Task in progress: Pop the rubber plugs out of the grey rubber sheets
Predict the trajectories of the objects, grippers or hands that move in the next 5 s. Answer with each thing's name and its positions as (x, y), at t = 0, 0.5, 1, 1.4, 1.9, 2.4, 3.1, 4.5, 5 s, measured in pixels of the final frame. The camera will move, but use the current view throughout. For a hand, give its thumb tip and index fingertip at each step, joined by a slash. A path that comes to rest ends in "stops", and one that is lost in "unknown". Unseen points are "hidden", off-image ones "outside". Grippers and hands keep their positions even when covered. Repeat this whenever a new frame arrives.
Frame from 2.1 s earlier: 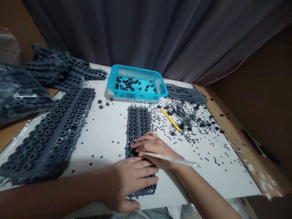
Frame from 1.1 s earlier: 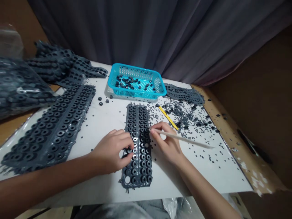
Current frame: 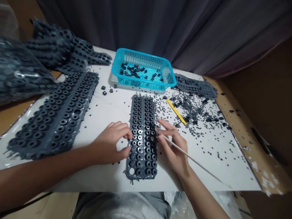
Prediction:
grey rubber sheet: (143, 133) (143, 132) (143, 131) (142, 132) (142, 132) (142, 132) (143, 136) (144, 142) (144, 144)
white stick: (192, 159) (179, 172) (177, 189) (183, 171) (184, 192) (181, 182) (183, 176) (164, 203) (166, 190)
left hand: (126, 146)/(130, 142) (129, 148)/(127, 146) (130, 149)/(128, 146) (128, 156)/(129, 154) (129, 157)/(127, 152) (129, 157)/(127, 151) (130, 158)/(127, 149) (124, 192)/(132, 170) (124, 192)/(133, 171)
right hand: (160, 136)/(158, 135) (141, 161)/(141, 159) (145, 147)/(139, 148) (145, 166)/(144, 165) (138, 164)/(139, 166) (139, 169)/(139, 167) (153, 144)/(149, 146) (140, 180)/(134, 175) (141, 178)/(137, 175)

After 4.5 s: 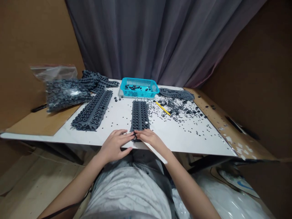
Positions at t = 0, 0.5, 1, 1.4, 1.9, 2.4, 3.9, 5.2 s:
white stick: (155, 152) (155, 142) (157, 146) (157, 146) (157, 145) (157, 144) (174, 118) (156, 134)
right hand: (139, 139)/(136, 139) (140, 135)/(138, 136) (140, 139)/(137, 139) (139, 140)/(138, 140) (138, 136)/(136, 136) (140, 139)/(138, 140) (158, 115)/(157, 117) (144, 122)/(141, 122)

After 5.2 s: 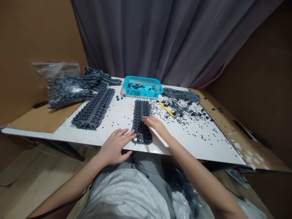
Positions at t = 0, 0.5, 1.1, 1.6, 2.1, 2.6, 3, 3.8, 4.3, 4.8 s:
grey rubber sheet: (142, 120) (142, 119) (142, 120) (142, 120) (142, 122) (142, 122) (143, 115) (172, 105) (210, 101) (206, 94)
white stick: (158, 136) (158, 135) (158, 148) (165, 131) (175, 111) (170, 118) hidden hidden (173, 114) (173, 114)
left hand: (129, 150)/(136, 135) (130, 151)/(136, 134) (129, 151)/(136, 136) (128, 152)/(136, 135) (141, 105)/(141, 102) (147, 102)/(145, 102) (148, 96)/(147, 97) (183, 78)/(179, 79) (189, 100)/(191, 100) (181, 98)/(184, 100)
right hand: (146, 123)/(142, 123) (142, 136)/(138, 135) (140, 135)/(136, 135) (148, 122)/(145, 120) (172, 103)/(169, 104) (161, 104)/(163, 104) (165, 103)/(164, 105) (175, 113)/(173, 113) (224, 105)/(222, 102) (224, 94)/(228, 91)

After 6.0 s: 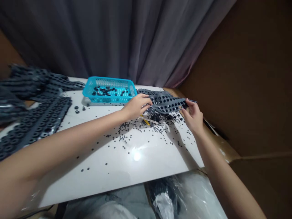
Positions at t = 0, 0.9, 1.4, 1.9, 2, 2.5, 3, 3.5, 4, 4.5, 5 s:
grey rubber sheet: (168, 105) (108, 139) stops
yellow craft knife: (146, 121) (146, 121) (139, 112) (143, 117) (139, 110) (148, 91) (135, 108) (136, 110) (135, 113) (132, 110) (131, 107)
left hand: (149, 105)/(151, 106) (112, 106)/(111, 109) (108, 106)/(113, 106) (109, 110)/(108, 107) (110, 110)/(109, 107) (115, 107)/(113, 108) (114, 107)/(115, 109) (113, 106)/(115, 107) (114, 107)/(115, 107) (113, 107)/(115, 106) (114, 110)/(117, 112)
right hand: (183, 108)/(186, 101) (109, 175)/(114, 179) (139, 115)/(137, 114) (139, 113)/(139, 112) (140, 113)/(138, 111) (137, 98)/(137, 95) (121, 104)/(125, 106) (121, 106)/(122, 107) (121, 108)/(121, 108) stops

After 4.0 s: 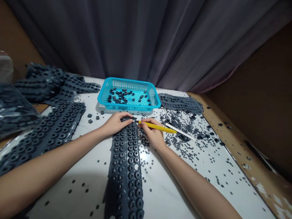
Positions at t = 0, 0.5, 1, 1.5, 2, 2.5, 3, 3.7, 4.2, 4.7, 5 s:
yellow craft knife: (157, 127) (153, 123) (152, 118) (151, 118) (152, 118) (159, 116) (157, 116) (153, 120) (153, 120) (149, 119) (150, 119)
small dark rubber plug: hidden hidden hidden hidden (129, 114) (127, 107) (126, 96) hidden hidden hidden hidden
left hand: (133, 120)/(134, 119) (132, 119)/(133, 117) (132, 122)/(135, 124) (131, 120)/(130, 122) (132, 115)/(131, 115) (126, 105)/(129, 108) (124, 93)/(129, 104) (129, 94)/(125, 85) (134, 123)/(135, 122) (133, 127)/(136, 127) (135, 125)/(132, 129)
right hand: (142, 122)/(142, 122) (141, 122)/(141, 124) (142, 121)/(143, 124) (142, 121)/(143, 123) (142, 120)/(143, 124) (146, 115)/(145, 117) (145, 118)/(147, 119) (144, 125)/(146, 126) (143, 121)/(144, 124) stops

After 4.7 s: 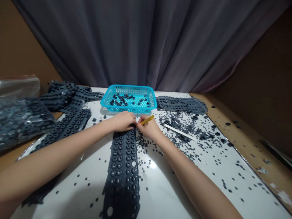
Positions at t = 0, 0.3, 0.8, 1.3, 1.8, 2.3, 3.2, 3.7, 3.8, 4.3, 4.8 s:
small dark rubber plug: hidden hidden hidden (131, 120) (127, 116) (126, 110) hidden hidden hidden hidden hidden
left hand: (132, 128)/(134, 129) (133, 127)/(130, 130) (133, 125)/(133, 126) (132, 123)/(132, 124) (128, 117)/(128, 119) (126, 106)/(128, 113) (131, 118)/(132, 114) (132, 129)/(133, 126) (132, 130)/(134, 128) (133, 127)/(131, 131) (132, 128)/(132, 129)

